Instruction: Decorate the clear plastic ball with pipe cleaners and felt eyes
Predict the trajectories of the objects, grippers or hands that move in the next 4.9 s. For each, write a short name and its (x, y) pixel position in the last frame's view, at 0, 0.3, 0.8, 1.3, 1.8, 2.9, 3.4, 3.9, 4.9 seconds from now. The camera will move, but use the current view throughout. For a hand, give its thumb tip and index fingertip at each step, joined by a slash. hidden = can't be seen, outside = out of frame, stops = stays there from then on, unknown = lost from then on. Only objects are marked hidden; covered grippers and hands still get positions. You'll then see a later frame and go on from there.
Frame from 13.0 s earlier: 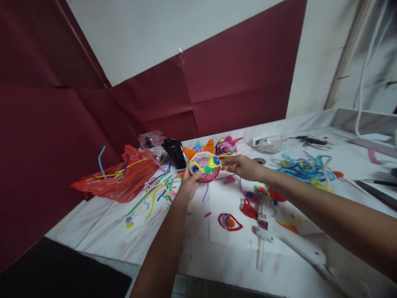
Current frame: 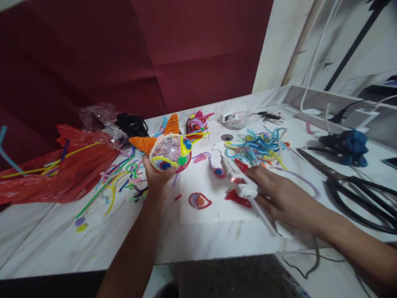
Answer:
clear plastic ball decorated with orange ears and colorful eyes: (169, 151) (169, 151) (168, 153) (171, 156) (174, 159) (174, 160) (174, 161) (174, 161) (176, 165)
white hot glue gun: (240, 180) (217, 206) (218, 209) stops
light purple pipe cleaner: (208, 157) (208, 157) (208, 157) (203, 160) (194, 165) (192, 171) (191, 172) stops
left hand: (176, 166)/(154, 147) (175, 165)/(154, 148) (175, 164)/(154, 148) (178, 166)/(155, 151) (185, 170)/(159, 151) (185, 171)/(160, 151) (186, 171)/(159, 149) (182, 170)/(160, 148) (167, 166)/(163, 151)
right hand: (255, 190)/(242, 181) (233, 210)/(223, 202) (217, 163)/(213, 165) (213, 158)/(208, 160) (176, 145)/(171, 151) (173, 148)/(173, 153) (175, 150)/(175, 151) (177, 149)/(176, 152) (176, 153)/(175, 155)

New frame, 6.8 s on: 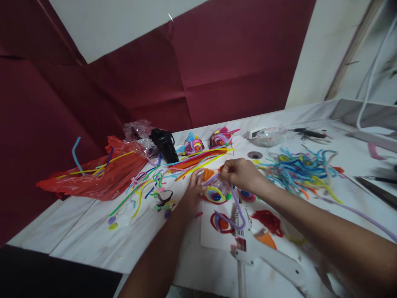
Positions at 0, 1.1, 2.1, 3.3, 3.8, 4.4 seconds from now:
clear plastic ball decorated with orange ears and colorful eyes: (215, 188) (216, 190) (216, 188) (212, 190) (208, 193) (208, 193)
light purple pipe cleaner: (236, 200) (247, 202) (247, 207) (243, 209) (240, 212) (240, 213)
left hand: (207, 188)/(203, 170) (210, 184)/(202, 175) (210, 182)/(201, 174) (200, 179)/(201, 172) (196, 181)/(196, 177) (193, 202)/(201, 180)
right hand: (224, 174)/(224, 178) (231, 180)/(228, 182) (228, 177)/(216, 176) (225, 179)/(213, 181) (218, 183)/(210, 186) (221, 184)/(210, 185)

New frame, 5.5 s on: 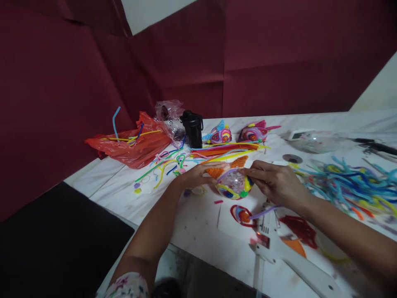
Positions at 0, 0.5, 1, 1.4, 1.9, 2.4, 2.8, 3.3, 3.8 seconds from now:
light purple pipe cleaner: (267, 210) (269, 209) (273, 204) (275, 199) (275, 191) (273, 190) (273, 189) (272, 189) (265, 190)
left hand: (220, 184)/(228, 169) (222, 182)/(231, 166) (221, 183)/(230, 165) (220, 182)/(229, 165) (221, 182)/(229, 166) (219, 182)/(226, 166) (216, 180)/(221, 164) (216, 180)/(219, 165) (216, 178)/(217, 166)
right hand: (251, 174)/(238, 172) (254, 174)/(238, 173) (249, 172)/(243, 172) (249, 170)/(247, 168) (251, 168)/(250, 170) (250, 169)/(248, 167) (248, 169)/(247, 169) (245, 171)/(248, 172) (240, 167)/(240, 169)

